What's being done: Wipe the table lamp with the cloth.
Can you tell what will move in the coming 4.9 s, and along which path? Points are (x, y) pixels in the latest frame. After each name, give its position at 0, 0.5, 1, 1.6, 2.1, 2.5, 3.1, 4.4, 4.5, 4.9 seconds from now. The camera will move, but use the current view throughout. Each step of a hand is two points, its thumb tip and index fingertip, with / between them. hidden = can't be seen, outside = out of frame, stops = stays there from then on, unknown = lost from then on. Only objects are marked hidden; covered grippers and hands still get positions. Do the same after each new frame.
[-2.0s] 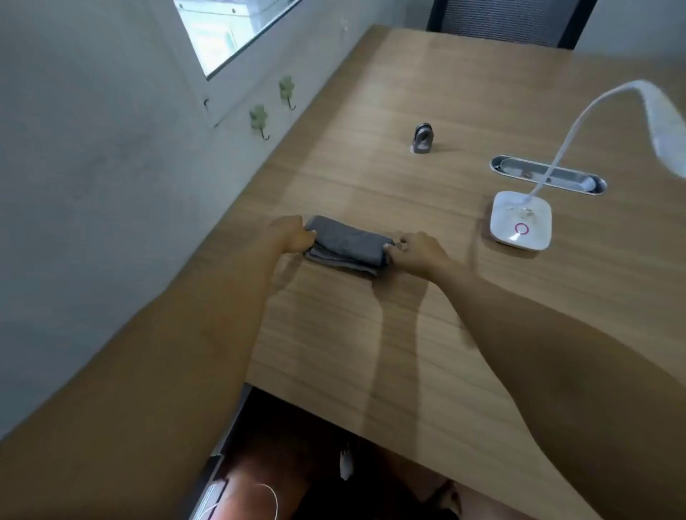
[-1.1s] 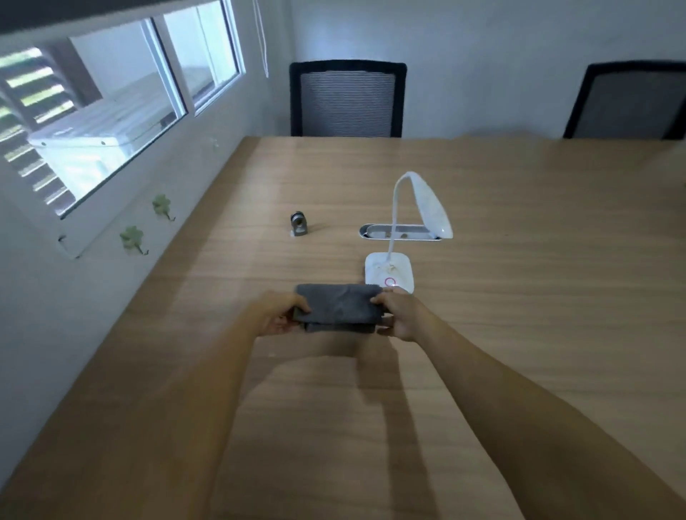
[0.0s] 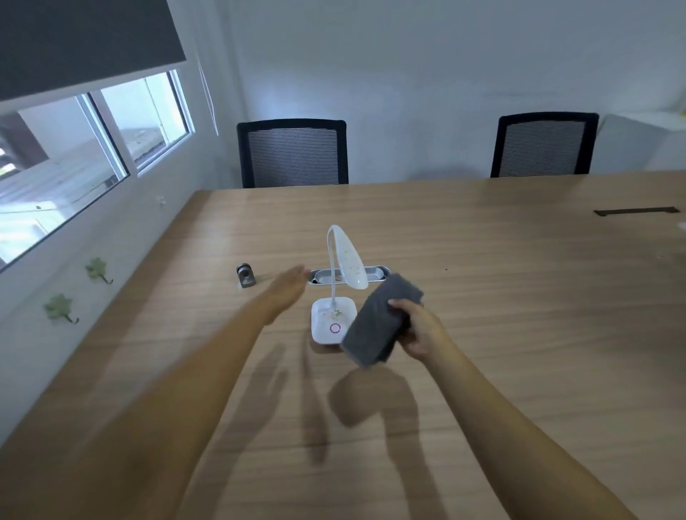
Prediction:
folded dark grey cloth: (379, 319) (359, 242) (385, 245) (359, 244) (394, 255) (420, 283) (391, 267) (389, 288) (416, 294) (395, 322)
left hand: (311, 269)/(312, 273) (339, 228)/(345, 230) (342, 231)/(345, 228) (342, 231)/(343, 226) (345, 229)/(345, 224) (343, 230)/(344, 222) (342, 223)/(346, 221) (342, 216)/(352, 237) (342, 215)/(350, 237) (343, 213)/(344, 238)
right hand: (385, 304)/(386, 297) (372, 247)/(357, 227) (407, 240)/(379, 224) (390, 246)/(360, 232) (414, 246)/(382, 232) (431, 265)/(400, 256) (407, 249)/(381, 231) (411, 279)/(379, 268) (422, 270)/(407, 253) (390, 307)/(382, 322)

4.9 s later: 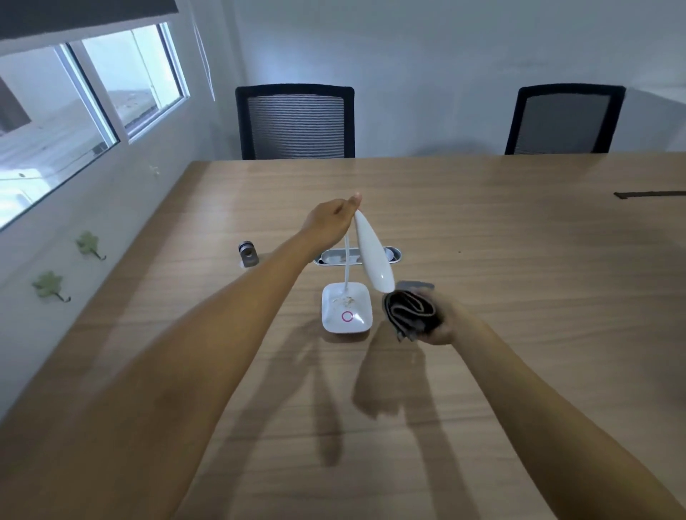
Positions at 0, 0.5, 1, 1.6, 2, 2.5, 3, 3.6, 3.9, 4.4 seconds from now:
folded dark grey cloth: (411, 310) (353, 322) (355, 323) (382, 316) (393, 326) (301, 311) (302, 302) (377, 318) (367, 310) (375, 322)
right hand: (405, 294)/(398, 310) (358, 314)/(356, 312) (361, 315)/(359, 317) (387, 293)/(391, 301) (398, 303)/(398, 302) (324, 313)/(319, 307) (323, 303)/(318, 297) (382, 307)/(382, 308) (374, 303)/(371, 303) (380, 311)/(383, 310)

